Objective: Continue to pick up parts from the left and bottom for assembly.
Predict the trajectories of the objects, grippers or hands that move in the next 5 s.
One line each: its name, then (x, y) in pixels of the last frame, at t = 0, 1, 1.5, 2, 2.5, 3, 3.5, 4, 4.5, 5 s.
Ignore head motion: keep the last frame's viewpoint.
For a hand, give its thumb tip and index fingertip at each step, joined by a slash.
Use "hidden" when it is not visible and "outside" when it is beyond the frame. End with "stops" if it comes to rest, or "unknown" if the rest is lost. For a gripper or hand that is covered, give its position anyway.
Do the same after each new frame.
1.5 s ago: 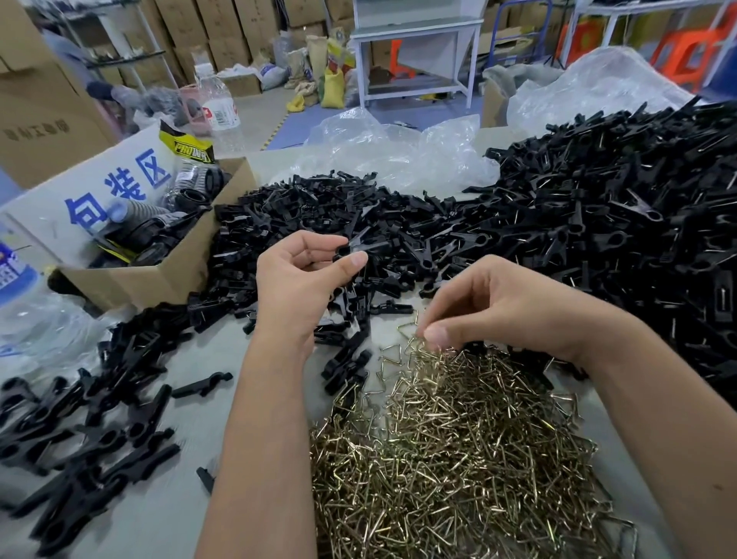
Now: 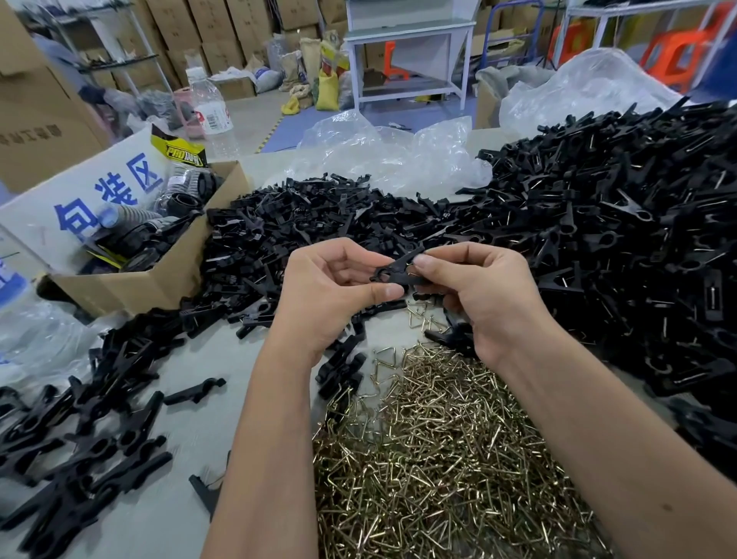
black plastic clip: (398, 272) (415, 281) (423, 280) (421, 272) hidden hidden hidden hidden hidden hidden
black plastic clip half: hidden hidden hidden hidden (352, 342) (345, 343) (330, 291) (357, 283) (381, 291) (386, 287)
black plastic clip half: hidden hidden hidden hidden hidden hidden (352, 380) (402, 314) (406, 270) (395, 269)
left hand: (403, 296)/(389, 267) (406, 302)/(375, 264) (411, 301)/(386, 266) (396, 300)/(373, 273) (359, 358)/(341, 336) (346, 351)/(347, 340) (327, 273)/(327, 273) (363, 290)/(370, 267) (377, 301)/(385, 266) (385, 297)/(378, 271)
right hand: (411, 266)/(419, 264) (438, 271)/(394, 256) (444, 274)/(418, 258) (431, 261)/(402, 255) (406, 294)/(396, 281) (355, 370)/(346, 350) (356, 381)/(342, 371) (415, 295)/(409, 296) (436, 269)/(425, 255) (415, 271)/(418, 267)

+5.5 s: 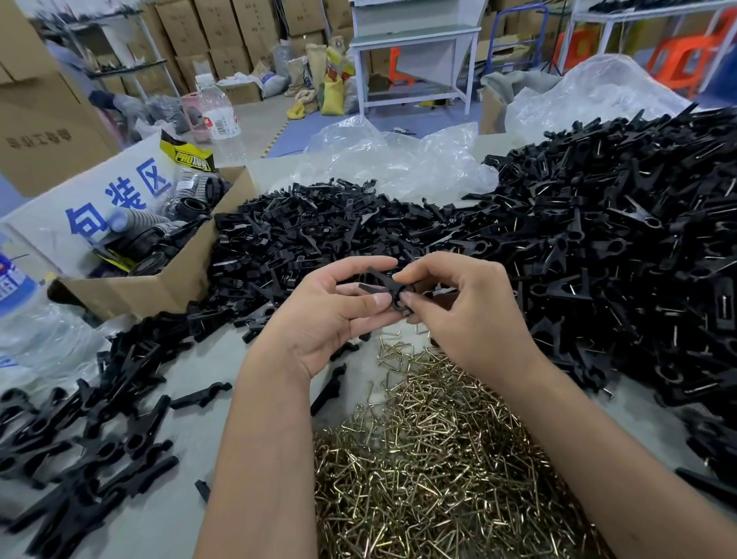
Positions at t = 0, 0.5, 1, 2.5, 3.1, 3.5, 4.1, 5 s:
black plastic clip half: (386, 294) (387, 280) (400, 295) (396, 279) (394, 284) (405, 289) (412, 293) (423, 294)
black plastic clip half: (390, 282) (407, 279) (406, 286) (388, 266) (388, 272) (402, 271) (406, 278) (415, 280)
brass wire spring: hidden hidden hidden (438, 275) (427, 301) (425, 274) (420, 278) hidden
left hand: (390, 307)/(396, 267) (393, 283)/(397, 269) (409, 316)/(403, 285) (399, 297)/(368, 268) (398, 297)/(371, 271) (405, 303)/(380, 272) (415, 311)/(389, 278) (417, 312)/(356, 280)
right hand: (408, 296)/(400, 284) (405, 299)/(405, 273) (412, 291)/(395, 277) (442, 272)/(445, 266) (428, 305)/(434, 295) (428, 274)/(429, 272) (422, 273)/(430, 279) (432, 273)/(406, 273)

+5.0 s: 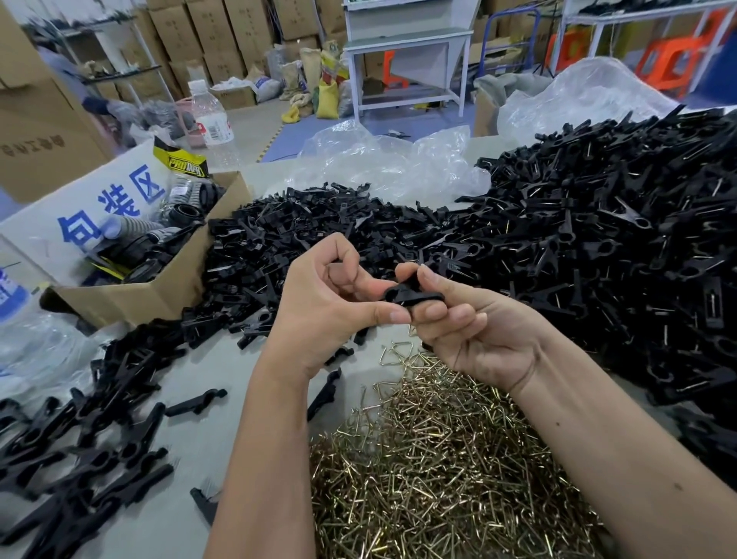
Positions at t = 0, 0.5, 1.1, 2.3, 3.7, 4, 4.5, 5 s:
black plastic clip half: (325, 394) (325, 394) (320, 373) (378, 309) (392, 297) (398, 302) (398, 290) (399, 292)
black plastic clip half: hidden hidden (405, 339) (395, 301) (389, 279) (392, 287) (393, 274) (398, 275)
left hand: (409, 316)/(349, 285) (344, 323)/(319, 317) (337, 361)/(326, 351) (392, 306)/(377, 290) (399, 305)/(381, 275) (401, 313)/(388, 284) (396, 301)/(384, 274) (403, 312)/(386, 279)
right hand: (423, 278)/(397, 277) (456, 253)/(461, 232) (392, 343)/(391, 336) (399, 299)/(396, 296) (413, 279)/(413, 283) (414, 283)/(439, 261) (415, 266)/(408, 280) (426, 281)/(379, 259)

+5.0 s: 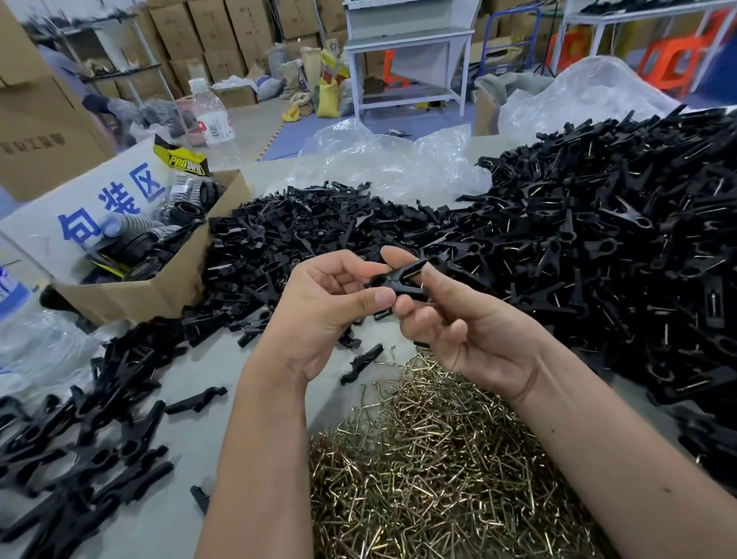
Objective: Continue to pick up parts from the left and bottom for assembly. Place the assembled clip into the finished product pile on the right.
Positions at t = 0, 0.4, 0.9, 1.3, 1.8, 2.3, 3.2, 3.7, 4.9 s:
black plastic clip half: (401, 289) (412, 291) (418, 283) hidden hidden hidden hidden hidden hidden
black plastic clip half: (349, 340) (349, 340) (349, 340) (338, 332) (347, 312) (380, 278) (386, 291) (406, 297) (394, 289)
black plastic clip half: (362, 363) (362, 363) (362, 363) (362, 363) (381, 301) (422, 265) (412, 293) (422, 295) (406, 280)
left hand: (404, 310)/(388, 277) (398, 308)/(391, 257) (405, 301)/(393, 271) (343, 351)/(350, 328) (348, 305)/(353, 304) (377, 274)/(387, 267) (393, 299)/(400, 282) (413, 307)/(406, 278) (404, 297)/(391, 264)
right hand: (427, 279)/(381, 257) (429, 274)/(394, 259) (431, 267)/(408, 259) (417, 275)/(412, 265) (388, 315)/(374, 295) (433, 273)/(413, 245) (407, 259)/(404, 292) (417, 255)/(413, 290) (410, 279)/(406, 277)

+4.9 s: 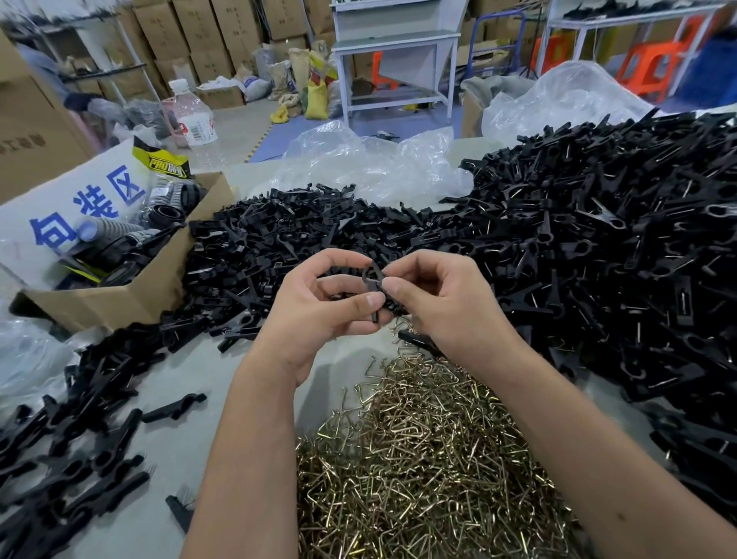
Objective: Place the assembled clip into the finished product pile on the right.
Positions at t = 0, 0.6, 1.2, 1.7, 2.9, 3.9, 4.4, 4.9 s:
black plastic clip half: (372, 292) (360, 267) (367, 282) (375, 287) (375, 301) (337, 273) (351, 279) (375, 295)
black plastic clip half: (383, 282) (398, 275) (397, 279) (397, 281) (393, 287) (332, 262) (346, 264) (372, 279)
brass wire spring: hidden hidden hidden hidden hidden (373, 319) (391, 269) (391, 281)
left hand: (383, 300)/(371, 267) (365, 284)/(361, 254) (371, 285)/(374, 253) (381, 287)/(378, 262) (376, 285)/(383, 265) (339, 279)/(322, 265) (351, 293)/(333, 271) (370, 309)/(355, 284)
right hand: (390, 281)/(386, 280) (410, 274)/(392, 268) (397, 268)/(379, 266) (397, 265)/(390, 264) (389, 272)/(393, 285) (377, 304)/(379, 314) (398, 272)/(398, 272) (393, 278)/(396, 275)

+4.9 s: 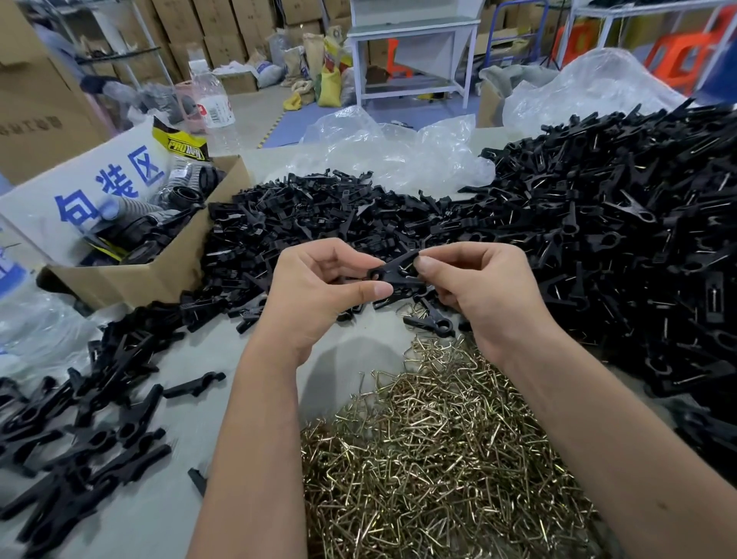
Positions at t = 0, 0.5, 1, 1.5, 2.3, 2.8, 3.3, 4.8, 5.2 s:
black plastic clip half: (400, 280) (400, 277) (408, 276) (417, 275) (434, 230) hidden hidden hidden hidden
black plastic clip half: (395, 264) (395, 262) (407, 259) (411, 260) (441, 211) hidden hidden hidden hidden
black plastic clip half: hidden hidden hidden hidden hidden (338, 310) (333, 287) (402, 288) (344, 250)
black plastic clip half: hidden hidden hidden hidden hidden (384, 308) (427, 269) (409, 272) (338, 242)
left hand: (393, 294)/(377, 269) (393, 294)/(378, 267) (400, 289)/(351, 253) (411, 293)/(359, 261) (363, 251)/(341, 257) (357, 325)/(352, 315) (319, 239)/(332, 264) (407, 280)/(409, 252) (345, 253)/(325, 247)
right hand: (415, 264)/(418, 262) (416, 261)/(420, 266) (431, 262)/(389, 252) (434, 258)/(403, 243) (441, 225)/(418, 205) (412, 309)/(375, 292) (429, 277)/(408, 265) (411, 269)/(423, 266) (377, 344)/(386, 343)

